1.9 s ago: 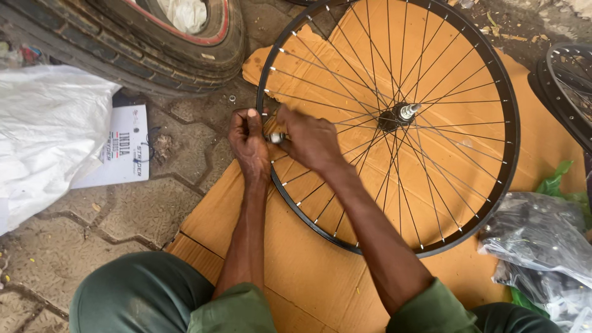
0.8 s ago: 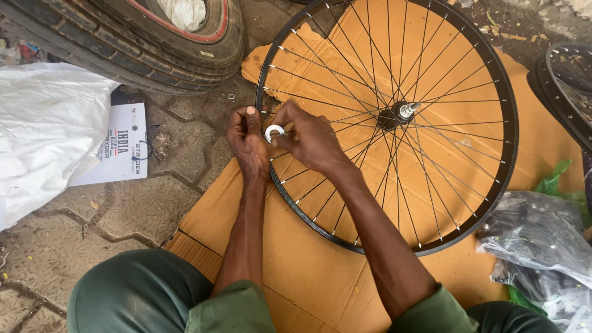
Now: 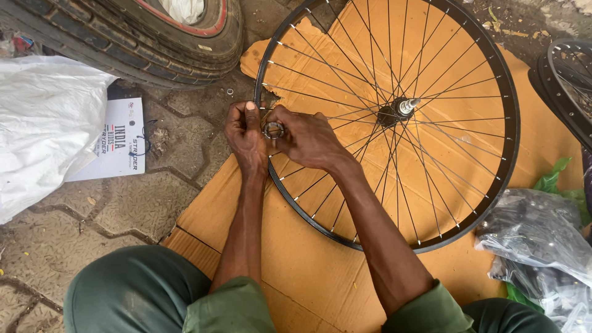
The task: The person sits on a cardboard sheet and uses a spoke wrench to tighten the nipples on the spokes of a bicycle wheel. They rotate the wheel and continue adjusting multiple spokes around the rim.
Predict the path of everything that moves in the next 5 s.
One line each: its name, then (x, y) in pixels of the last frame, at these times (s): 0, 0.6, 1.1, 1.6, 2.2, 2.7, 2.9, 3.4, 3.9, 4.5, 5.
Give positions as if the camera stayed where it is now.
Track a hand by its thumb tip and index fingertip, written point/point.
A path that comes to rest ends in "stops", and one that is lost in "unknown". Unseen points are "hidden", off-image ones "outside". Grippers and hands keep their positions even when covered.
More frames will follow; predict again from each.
round metal spoke wrench: (274, 130) (274, 127) (283, 125) (270, 132) (288, 119) (273, 125) (269, 125) (272, 123) stops
left hand: (250, 102)/(258, 109) (251, 101)/(260, 107) (250, 101)/(258, 106) (250, 102)/(258, 106) (251, 100)/(256, 121) (238, 102)/(258, 120) (247, 100)/(254, 126) stops
right hand: (279, 146)/(278, 130) (273, 141)/(283, 135) (275, 137)/(280, 123) (287, 142)/(278, 137) (287, 134)/(285, 113) (278, 137)/(280, 124) (274, 128)/(286, 127) (271, 144)/(277, 126) (276, 138)/(276, 129) (272, 146)/(279, 126) (272, 143)/(276, 123)

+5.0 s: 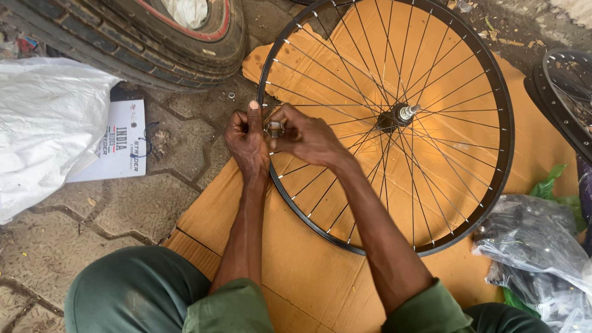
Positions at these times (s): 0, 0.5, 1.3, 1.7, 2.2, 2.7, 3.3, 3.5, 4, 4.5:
right hand: (272, 147)/(276, 127) (273, 149)/(276, 130) (277, 136)/(280, 128) (273, 139)/(279, 123) (273, 138)/(284, 124) (271, 136)/(281, 135) (272, 121)/(281, 127) (272, 126)/(284, 131) (280, 143)/(286, 130) (268, 141)/(282, 139)

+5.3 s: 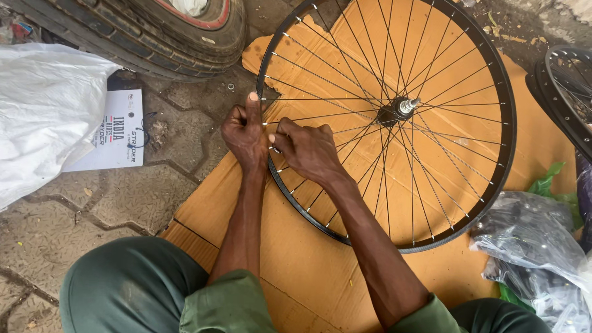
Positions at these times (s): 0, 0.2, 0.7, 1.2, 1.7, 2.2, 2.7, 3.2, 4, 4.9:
round metal spoke wrench: (275, 147) (279, 148) (284, 111) (284, 108) (285, 106) (285, 103) (286, 102) (293, 73) (286, 100) (285, 102)
left hand: (251, 94)/(251, 130) (252, 94)/(250, 130) (255, 96)/(260, 99) (279, 93)/(286, 86) (260, 104)/(270, 119) (263, 100)/(274, 114) (261, 96)/(273, 109) (262, 97)/(275, 101) (264, 96)/(277, 103) (261, 100)/(272, 112)
right hand: (275, 138)/(283, 143) (273, 155)/(284, 152) (281, 124)/(285, 102) (300, 107)/(300, 106) (288, 110)/(300, 116) (284, 114)/(292, 98) (283, 114)/(294, 98) (287, 77)/(297, 76) (285, 101)/(298, 96) (285, 90)/(295, 103)

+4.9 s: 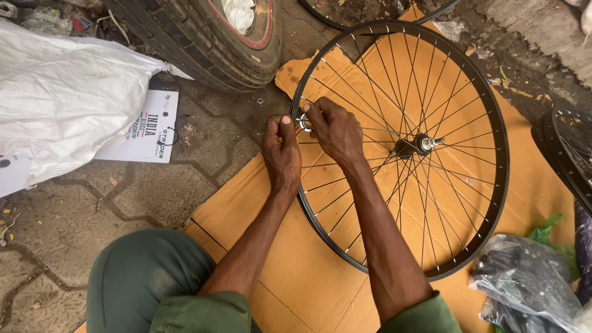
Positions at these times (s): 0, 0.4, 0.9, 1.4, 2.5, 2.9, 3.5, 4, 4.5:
round metal spoke wrench: (306, 122) (303, 118) (304, 120) (305, 123) (325, 125) (300, 145) (303, 144) (318, 121) hidden
left hand: (285, 117)/(293, 130) (288, 116)/(300, 114) (292, 115)/(296, 128) (291, 115)/(297, 129) (286, 117)/(294, 121) (284, 115)/(291, 122) (286, 115)/(295, 118) (288, 114)/(295, 120) (288, 116)/(295, 127)
right hand: (309, 111)/(316, 124) (305, 120)/(312, 119) (311, 118)/(311, 124) (302, 137)/(314, 131) (317, 136)/(331, 115) (304, 133)/(313, 140) (301, 159)/(314, 154) (320, 130)/(321, 112) (301, 123)/(309, 126)

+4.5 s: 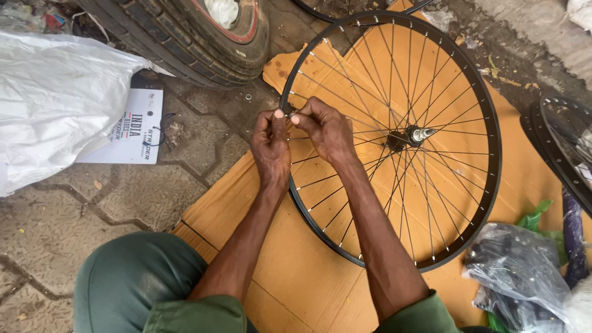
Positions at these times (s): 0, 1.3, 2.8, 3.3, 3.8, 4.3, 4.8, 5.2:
round metal spoke wrench: hidden (305, 130) (294, 124) (295, 135) (295, 146) (294, 144) (311, 128) (296, 132)
left hand: (278, 112)/(285, 123) (277, 108)/(290, 104) (277, 110)/(277, 130) (277, 108)/(276, 127) (277, 107)/(276, 127) (276, 107)/(275, 127) (281, 105)/(285, 108) (280, 107)/(276, 133)
right hand: (292, 119)/(300, 121) (300, 141)/(306, 129) (289, 134)/(299, 134) (305, 149)/(305, 144) (299, 158)/(304, 153) (286, 153)/(299, 152) (311, 142)/(313, 124) (296, 114)/(297, 130)

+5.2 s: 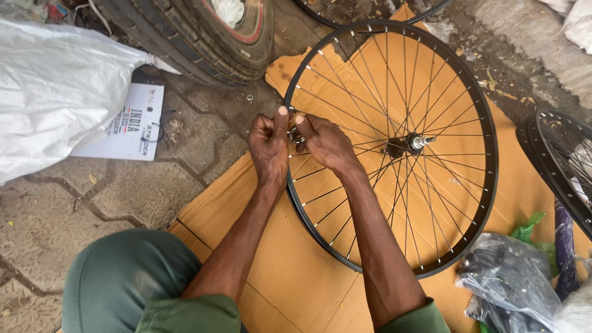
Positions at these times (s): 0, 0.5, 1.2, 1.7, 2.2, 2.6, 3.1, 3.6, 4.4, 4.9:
round metal spoke wrench: (296, 135) (295, 136) (295, 131) (295, 141) (295, 153) (296, 153) (313, 143) (293, 138) (295, 139) (296, 161)
left hand: (281, 110)/(276, 135) (281, 108)/(274, 137) (280, 108)/(274, 135) (281, 107)/(276, 135) (283, 108)/(277, 132) (281, 110)/(274, 133) (287, 104)/(292, 105) (281, 107)/(290, 110) (287, 108)/(290, 106) (288, 105)/(292, 102)
right hand: (296, 117)/(297, 133) (296, 129)/(302, 138) (294, 146)/(295, 127) (298, 149)/(293, 140) (299, 151)/(299, 153) (292, 170)/(306, 166) (309, 153)/(313, 133) (290, 143)/(297, 140) (297, 155)/(304, 144) (299, 154)/(314, 165)

